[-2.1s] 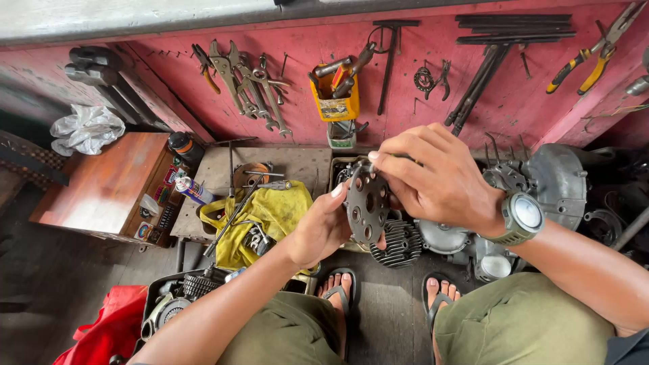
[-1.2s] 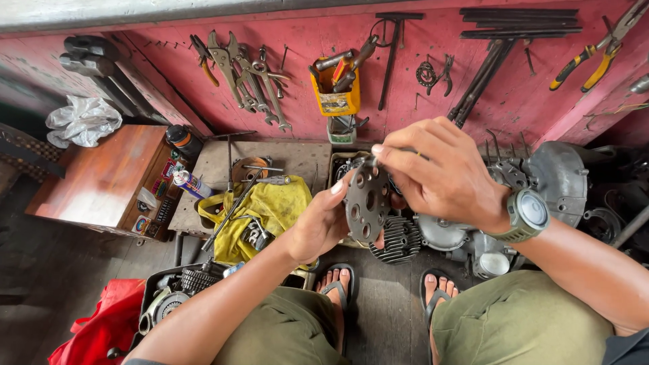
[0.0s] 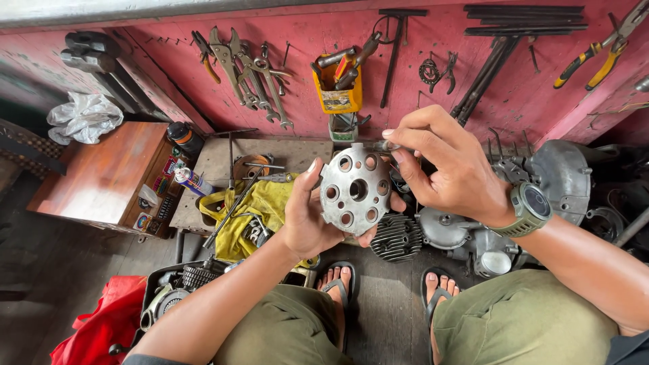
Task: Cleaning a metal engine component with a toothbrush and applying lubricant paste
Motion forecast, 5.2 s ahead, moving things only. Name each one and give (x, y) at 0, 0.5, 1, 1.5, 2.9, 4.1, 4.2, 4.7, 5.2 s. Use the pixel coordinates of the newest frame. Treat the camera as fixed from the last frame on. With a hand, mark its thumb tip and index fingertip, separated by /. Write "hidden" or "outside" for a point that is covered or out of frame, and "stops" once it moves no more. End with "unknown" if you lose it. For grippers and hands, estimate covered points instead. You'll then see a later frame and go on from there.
round perforated metal clutch plate: (356, 190) (369, 205) (365, 201) (365, 200) (365, 201) (365, 202) (367, 202) (364, 201) (369, 203)
green and white toothbrush: (416, 148) (410, 149) (414, 148) (416, 147) (412, 149) (407, 151) (403, 153) (409, 146) (404, 153)
left hand: (315, 160)/(383, 163) (348, 180)/(395, 176) (338, 178)/(385, 168) (336, 179)/(385, 163) (335, 179)/(387, 164) (338, 183)/(389, 164) (340, 180)/(387, 160) (339, 180)/(389, 169) (344, 184)/(387, 168)
right hand: (392, 146)/(382, 135) (388, 164)/(378, 160) (389, 163)/(380, 159) (391, 161)/(382, 156) (389, 162)/(380, 157) (387, 171)/(378, 165) (386, 171)/(375, 166) (389, 160)/(380, 156) (385, 173)/(372, 167)

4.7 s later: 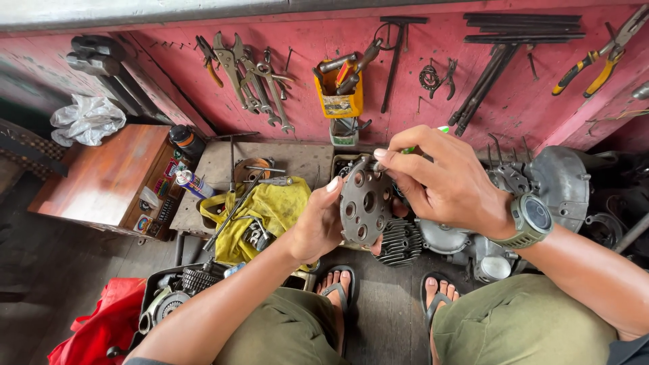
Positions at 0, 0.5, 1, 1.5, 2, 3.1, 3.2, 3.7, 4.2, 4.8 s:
left hand: (340, 183)/(389, 173) (345, 188)/(387, 172) (342, 186)/(384, 176) (346, 187)/(388, 173) (342, 176)/(396, 186) (338, 173)/(396, 184) (336, 170)/(397, 196) (336, 172)/(398, 185) (333, 172)/(395, 196) (336, 176)/(394, 198)
right hand: (390, 163)/(381, 159) (386, 176)/(373, 171) (386, 165)/(377, 159) (387, 167)/(379, 162) (388, 165)/(379, 160) (390, 161)/(379, 155) (388, 166)/(378, 159) (391, 161)/(379, 154) (389, 167)/(376, 159) (386, 170)/(374, 164)

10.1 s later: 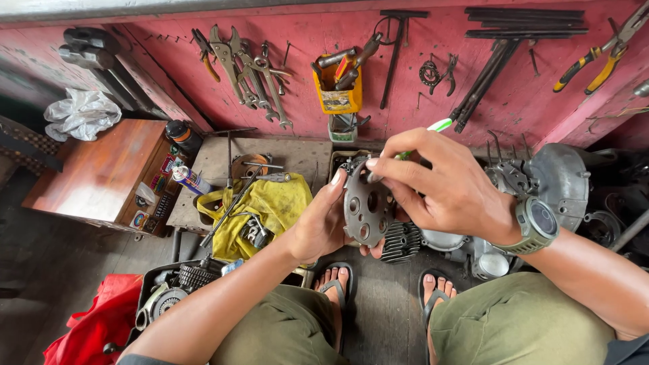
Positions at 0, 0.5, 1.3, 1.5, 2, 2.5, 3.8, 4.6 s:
left hand: (336, 177)/(393, 204) (336, 173)/(397, 190) (345, 182)/(390, 219) (351, 181)/(401, 205) (353, 181)/(402, 206) (354, 182)/(402, 218) (361, 180)/(401, 223) (361, 175)/(398, 221)
right hand: (386, 173)/(369, 166) (391, 162)/(382, 154) (389, 176)/(374, 167) (392, 170)/(377, 159) (390, 170)/(373, 162) (391, 181)/(367, 177) (396, 184)/(365, 182) (391, 180)/(360, 179)

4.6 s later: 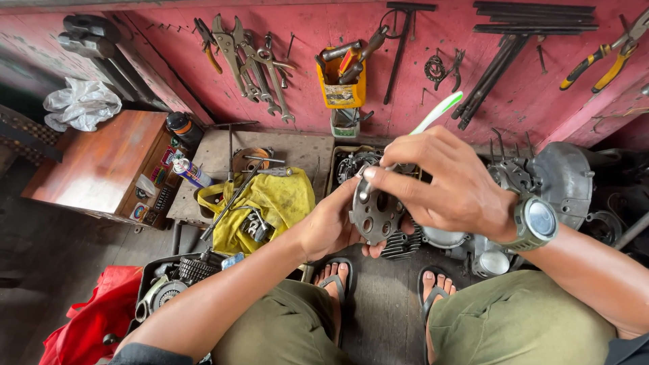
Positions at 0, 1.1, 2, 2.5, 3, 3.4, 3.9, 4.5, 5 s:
round perforated metal clutch plate: (377, 207) (378, 206) (374, 200) (380, 208) (379, 205) (373, 189) (349, 155) (362, 161) (373, 180)
green and white toothbrush: (413, 135) (417, 136) (413, 141) (416, 131) (416, 129) (428, 134) (429, 146) (434, 144) (440, 139)
left hand: (369, 169)/(405, 217) (365, 171)/(403, 214) (360, 164)/(406, 200) (370, 170)/(410, 216) (363, 163)/(409, 207) (346, 155)/(407, 189) (319, 138)/(364, 141) (332, 150)/(368, 138) (340, 156)/(394, 165)
right hand: (400, 175)/(370, 173) (405, 177)/(369, 176) (389, 174)/(369, 167) (405, 164)/(368, 167) (402, 166)/(368, 168) (404, 165)/(387, 160) (401, 163)/(391, 153) (402, 159)/(391, 152) (404, 154)/(395, 144)

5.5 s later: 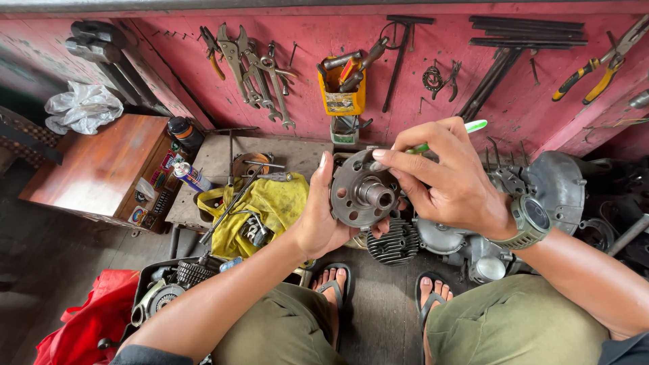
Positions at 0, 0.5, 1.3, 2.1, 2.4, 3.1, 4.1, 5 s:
green and white toothbrush: (428, 145) (426, 144) (421, 145) (433, 152) (431, 153) (421, 152) (414, 157) (413, 155)
left hand: (327, 154)/(390, 176) (334, 160)/(387, 172) (330, 155)/(384, 169) (334, 160)/(385, 169) (334, 162)/(388, 165) (336, 161)/(381, 164) (337, 162)/(384, 173) (338, 159)/(386, 176)

